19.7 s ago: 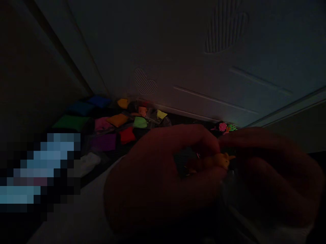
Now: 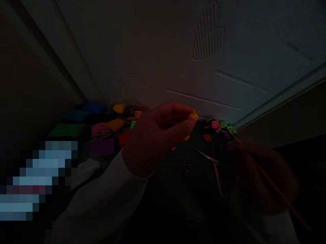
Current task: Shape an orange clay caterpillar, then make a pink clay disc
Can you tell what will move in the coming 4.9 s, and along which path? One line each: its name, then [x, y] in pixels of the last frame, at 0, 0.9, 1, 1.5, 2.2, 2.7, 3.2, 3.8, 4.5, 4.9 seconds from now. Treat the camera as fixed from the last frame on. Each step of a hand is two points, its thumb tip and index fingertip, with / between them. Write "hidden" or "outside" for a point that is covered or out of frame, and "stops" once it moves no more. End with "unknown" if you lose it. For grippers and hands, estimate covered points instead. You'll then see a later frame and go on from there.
orange clay caterpillar: [191, 124] [178, 169] [178, 170] [176, 169] [174, 172] stops
left hand: [197, 122]/[194, 114] [181, 165]/[178, 162] [181, 166]/[179, 163] [179, 166]/[174, 159] [173, 154]/[171, 153] [177, 162]/[177, 160] [176, 161]/[176, 158] [172, 161]/[173, 157] [178, 163]/[178, 162] [180, 165]/[180, 163]
right hand: [233, 162]/[229, 152] [198, 172]/[193, 165] [195, 172]/[191, 167] [187, 167]/[185, 165] [185, 159]/[184, 157] [181, 164]/[180, 160] [182, 163]/[180, 160] [183, 161]/[183, 160] [183, 165]/[182, 162] [194, 155]/[193, 153]

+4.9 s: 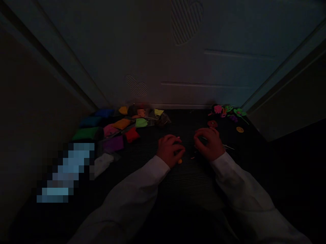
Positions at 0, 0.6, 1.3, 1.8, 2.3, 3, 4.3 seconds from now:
orange clay caterpillar: [180, 161] [180, 161] [178, 153] [179, 145] [174, 141] [175, 143] [173, 144]
left hand: [183, 151]/[184, 150] [168, 144]/[168, 144] [176, 154]/[177, 153] [179, 147]/[176, 144] [174, 143]/[171, 136] stops
right hand: [196, 139]/[195, 138] [193, 142]/[192, 140] [184, 156]/[181, 155] [187, 151]/[186, 149] [188, 146]/[188, 144] [191, 142]/[187, 139] [186, 147]/[188, 147]

